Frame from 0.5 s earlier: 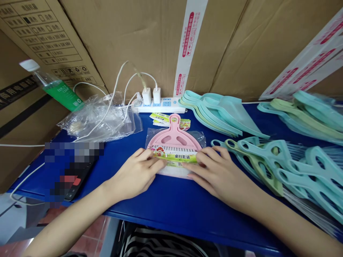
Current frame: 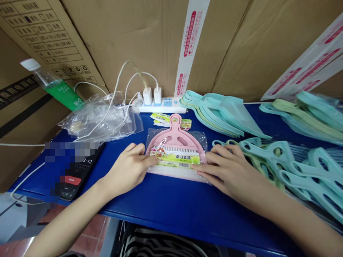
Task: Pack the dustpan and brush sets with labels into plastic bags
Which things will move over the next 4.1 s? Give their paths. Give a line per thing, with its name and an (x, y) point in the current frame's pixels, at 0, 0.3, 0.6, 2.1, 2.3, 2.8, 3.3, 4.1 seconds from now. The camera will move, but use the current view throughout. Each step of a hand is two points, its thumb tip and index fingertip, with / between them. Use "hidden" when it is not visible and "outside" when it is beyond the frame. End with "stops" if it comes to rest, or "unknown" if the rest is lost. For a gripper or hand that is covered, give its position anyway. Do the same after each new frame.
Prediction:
bagged pink dustpan and brush set: (175, 149) (176, 150) (176, 150) (176, 148) (176, 149) (176, 150) (176, 150) (186, 155)
left hand: (148, 159)/(157, 163) (143, 159)/(150, 165) (140, 157)/(147, 165) (160, 178)/(170, 175) (160, 175)/(166, 175) (148, 160)/(155, 166) (141, 156)/(147, 164) (156, 181)/(156, 187)
right hand: (199, 166)/(194, 173) (202, 169)/(198, 174) (200, 176)/(200, 173) (180, 188)/(179, 165) (181, 184)/(182, 166) (190, 174)/(191, 171) (197, 169)/(206, 173) (229, 144)/(213, 136)

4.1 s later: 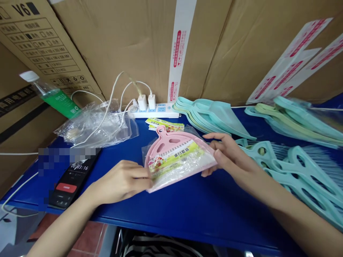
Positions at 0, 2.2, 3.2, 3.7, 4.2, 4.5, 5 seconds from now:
bagged pink dustpan and brush set: (177, 157) hidden hidden hidden (332, 122) stops
left hand: (150, 184)/(150, 190) (153, 172)/(162, 170) (156, 173)/(162, 169) (156, 173)/(162, 169) (155, 174)/(162, 171) (162, 172)/(169, 169) (221, 130)/(230, 126)

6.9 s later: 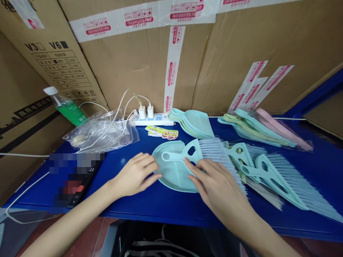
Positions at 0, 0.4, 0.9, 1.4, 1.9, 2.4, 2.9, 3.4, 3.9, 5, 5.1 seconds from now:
light blue dustpan: (176, 170) (170, 169) (168, 169) (168, 166) (169, 163) (169, 165) (170, 166) (170, 167) (170, 169) (166, 172) (165, 173)
light blue hand brush: (198, 156) (183, 157) (176, 161) (167, 159) (165, 159) (165, 161) (167, 162) (166, 163) (166, 165) (161, 169) (160, 170)
left hand: (163, 176)/(158, 172) (156, 164)/(158, 158) (148, 164)/(149, 154) (145, 168)/(147, 155) (146, 167)/(148, 158) (144, 153)/(147, 159) (147, 154)/(149, 162) (147, 155)/(150, 163) (147, 157)/(148, 165) (140, 161)/(141, 171) (140, 162)/(139, 171)
right hand: (192, 170)/(181, 160) (178, 171)/(167, 162) (173, 174)/(163, 165) (163, 173)/(155, 164) (154, 177)/(151, 165) (165, 183)/(154, 162) (167, 187)/(155, 165) (167, 189)/(155, 167) (167, 190)/(155, 168) (177, 143)/(168, 141) (176, 136)/(168, 136)

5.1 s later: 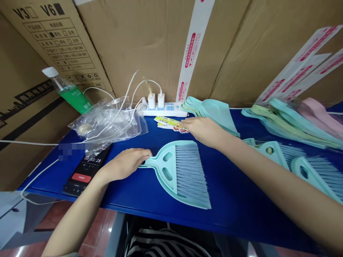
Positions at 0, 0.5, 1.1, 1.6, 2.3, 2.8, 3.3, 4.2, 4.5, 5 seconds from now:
light blue dustpan: (178, 171) (179, 172) (178, 171) (178, 171) (179, 171) (179, 171) (181, 172) (188, 170) stops
light blue hand brush: (175, 169) (175, 170) (175, 169) (175, 169) (176, 169) (176, 169) (178, 170) (185, 168) stops
yellow-green printed label: (173, 123) (172, 122) (178, 125) (192, 162) (193, 174) (193, 174) (196, 174) (202, 173) stops
left hand: (149, 157)/(148, 166) (149, 157)/(147, 166) (150, 157)/(148, 166) (150, 156)/(147, 166) (151, 157)/(147, 166) (151, 156)/(148, 166) (152, 156)/(152, 165) (158, 153)/(160, 162) stops
right hand: (191, 128)/(180, 128) (187, 126)/(185, 133) (202, 140)/(188, 140) (198, 185)/(183, 181) (185, 188)/(178, 151) (184, 190)/(177, 151) (188, 189)/(179, 153) (191, 183)/(184, 149) (192, 186)/(185, 147) (195, 176)/(189, 144)

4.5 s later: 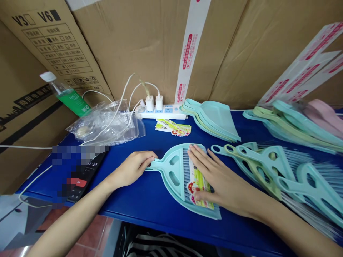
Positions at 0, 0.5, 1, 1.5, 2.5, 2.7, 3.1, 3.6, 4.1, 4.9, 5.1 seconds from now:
light blue dustpan: (185, 177) (186, 177) (186, 170) (185, 165) (195, 157) (200, 153) (203, 151) (214, 150) (211, 159) (208, 159) (198, 165)
light blue hand brush: (182, 174) (184, 174) (181, 168) (180, 164) (190, 155) (196, 150) (198, 148) (209, 146) (205, 156) (202, 156) (191, 162)
yellow-green printed label: (200, 180) (201, 179) (199, 172) (198, 166) (210, 159) (217, 154) (218, 152) (231, 150) (226, 160) (222, 160) (210, 166)
clear plastic bag: (111, 126) (111, 126) (111, 126) (111, 126) (112, 128) (123, 139) (141, 152) (144, 156) (144, 154) (147, 160) (146, 160)
left hand: (155, 158)/(157, 166) (156, 157)/(158, 166) (154, 151)/(154, 160) (153, 150)/(155, 158) (132, 141)/(135, 134) (148, 153)/(153, 149) (170, 186)/(177, 178) (164, 162)/(153, 164) (151, 158)/(152, 163) (162, 157)/(158, 168) (168, 161)/(165, 170)
right hand: (189, 193)/(182, 152) (192, 182)/(186, 148) (207, 158)/(200, 133) (198, 156)/(199, 135) (209, 153)/(198, 135) (216, 150)/(206, 130) (218, 147)/(210, 128) (229, 146)/(224, 126) (225, 152)/(214, 135) (223, 154)/(213, 134) (210, 159)/(203, 140)

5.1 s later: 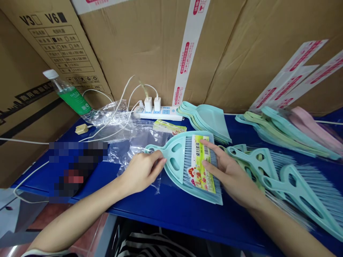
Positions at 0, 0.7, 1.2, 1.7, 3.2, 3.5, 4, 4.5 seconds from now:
light blue dustpan: (190, 163) (186, 164) (182, 166) (173, 165) (164, 161) (161, 160) stops
light blue hand brush: (184, 160) (182, 161) (178, 163) (171, 162) (162, 158) (158, 159) stops
yellow-green printed label: (201, 163) (198, 164) (193, 167) (185, 165) (174, 161) (171, 160) (174, 163) (171, 163)
clear plastic bag: (142, 157) (153, 166) (154, 167) (155, 166) (161, 164) stops
left hand: (163, 158)/(159, 167) (140, 147)/(139, 153) (140, 151)/(138, 157) (135, 149)/(133, 154) (125, 146)/(124, 152) (123, 148)/(121, 153) (128, 147)/(126, 152) (124, 147)/(123, 153)
right hand: (201, 157)/(196, 140) (197, 158)/(193, 143) (194, 161)/(189, 146) (193, 164)/(188, 146) (190, 171)/(183, 155) (189, 174)/(180, 158) (188, 177)/(178, 158) (188, 181)/(177, 163)

